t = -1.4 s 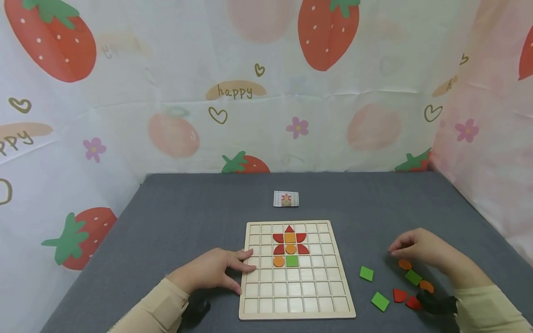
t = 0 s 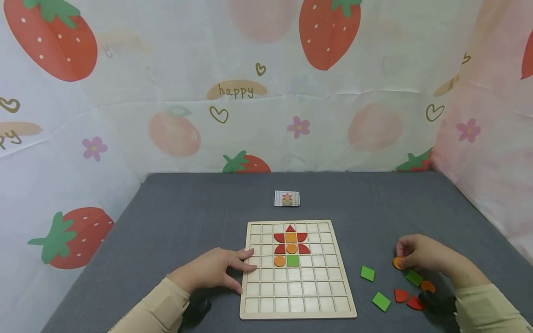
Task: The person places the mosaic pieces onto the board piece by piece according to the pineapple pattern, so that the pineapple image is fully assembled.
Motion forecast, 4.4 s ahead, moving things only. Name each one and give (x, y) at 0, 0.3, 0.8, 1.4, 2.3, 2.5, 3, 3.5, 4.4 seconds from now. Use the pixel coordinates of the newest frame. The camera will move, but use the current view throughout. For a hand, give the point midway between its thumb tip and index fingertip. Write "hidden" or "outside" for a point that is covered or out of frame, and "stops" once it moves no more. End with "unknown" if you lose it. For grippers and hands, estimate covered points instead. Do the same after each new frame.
orange circle tile: (399, 264) (391, 257) (355, 245) (316, 250) (306, 260) stops
right hand: (385, 255) (377, 249) (346, 238) (310, 241) (301, 249) (302, 250) (302, 249) (316, 240) (354, 260)

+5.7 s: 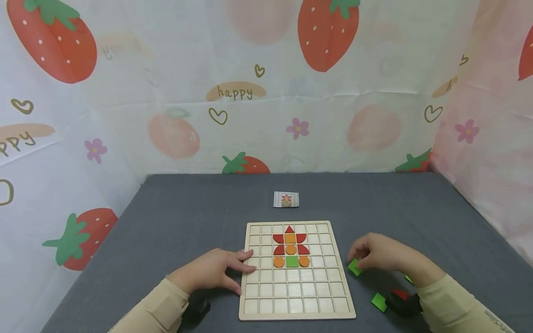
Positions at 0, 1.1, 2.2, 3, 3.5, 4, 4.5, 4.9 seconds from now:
green square tile: (356, 267) (294, 263) (280, 273) stops
right hand: (344, 259) (292, 254) (278, 262) (280, 261) (293, 251) (334, 249) (374, 256) (401, 262)

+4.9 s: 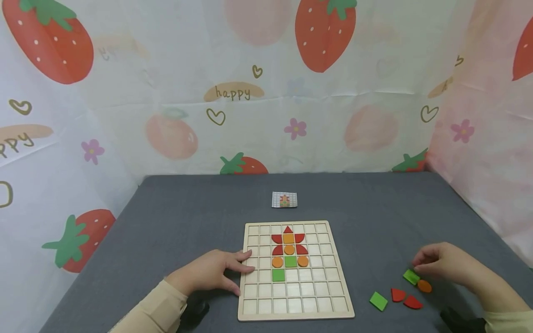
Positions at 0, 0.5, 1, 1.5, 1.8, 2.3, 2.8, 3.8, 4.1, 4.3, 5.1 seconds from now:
orange circle tile: (425, 287) (425, 287) (425, 288) (406, 274) (377, 260) (338, 252) (306, 264) (292, 272) stops
right hand: (399, 262) (410, 273) (409, 278) (390, 267) (363, 254) (327, 247) (300, 255) (287, 262) (288, 262) (288, 262) (295, 254)

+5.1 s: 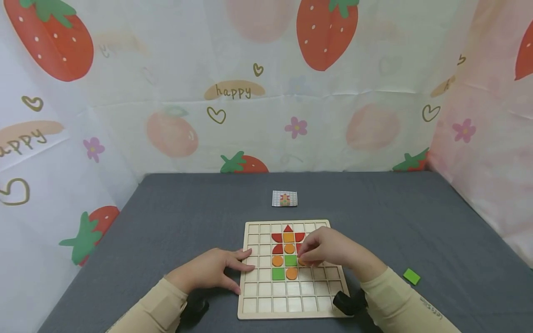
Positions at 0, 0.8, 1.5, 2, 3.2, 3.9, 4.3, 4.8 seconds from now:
green square tile: (411, 277) (411, 277) (411, 277) (411, 276) (391, 265) (347, 254) (323, 257) (310, 266)
right hand: (295, 253) (344, 255) (380, 257) (397, 265) (383, 258) (340, 247) (318, 248) (305, 255)

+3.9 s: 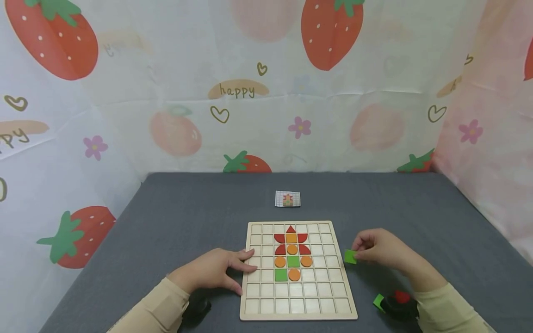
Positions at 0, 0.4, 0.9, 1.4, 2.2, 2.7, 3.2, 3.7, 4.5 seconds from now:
green square tile: (351, 256) (326, 258) (313, 267) (308, 271) stops
right hand: (343, 248) (321, 249) (308, 256) (305, 260) (306, 264) (308, 260) (333, 252) (358, 263) (376, 284)

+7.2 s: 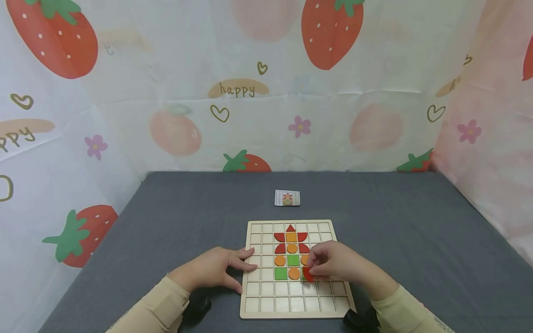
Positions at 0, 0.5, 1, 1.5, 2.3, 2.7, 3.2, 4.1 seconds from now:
red quarter-circle tile: (309, 274) (288, 280) (283, 286) stops
right hand: (303, 263) (285, 269) (280, 272) (279, 275) (284, 278) (287, 273) (312, 261) (363, 279)

